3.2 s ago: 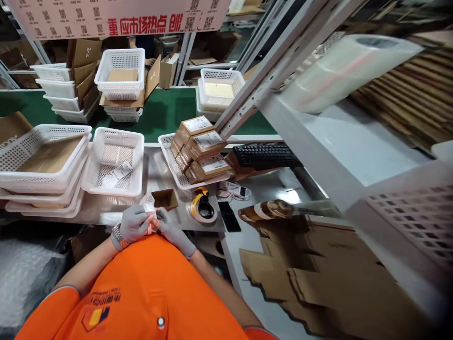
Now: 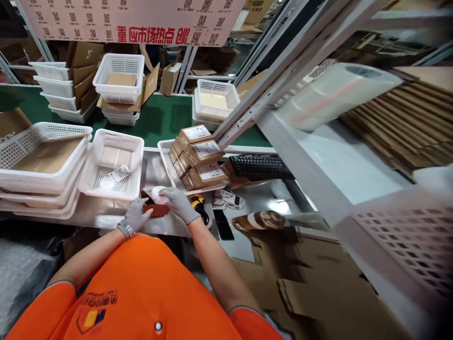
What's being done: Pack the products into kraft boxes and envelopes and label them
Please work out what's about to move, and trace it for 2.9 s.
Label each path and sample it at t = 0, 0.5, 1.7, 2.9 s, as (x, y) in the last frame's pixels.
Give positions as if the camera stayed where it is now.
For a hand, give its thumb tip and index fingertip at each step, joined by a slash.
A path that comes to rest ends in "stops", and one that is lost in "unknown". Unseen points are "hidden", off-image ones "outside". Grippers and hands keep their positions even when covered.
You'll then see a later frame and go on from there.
white round product in clear plastic bag: (159, 195) (154, 205) (153, 210) hidden
left hand: (152, 209)/(152, 203) (147, 213)/(147, 218) (151, 222)/(154, 215) (149, 212)/(145, 210)

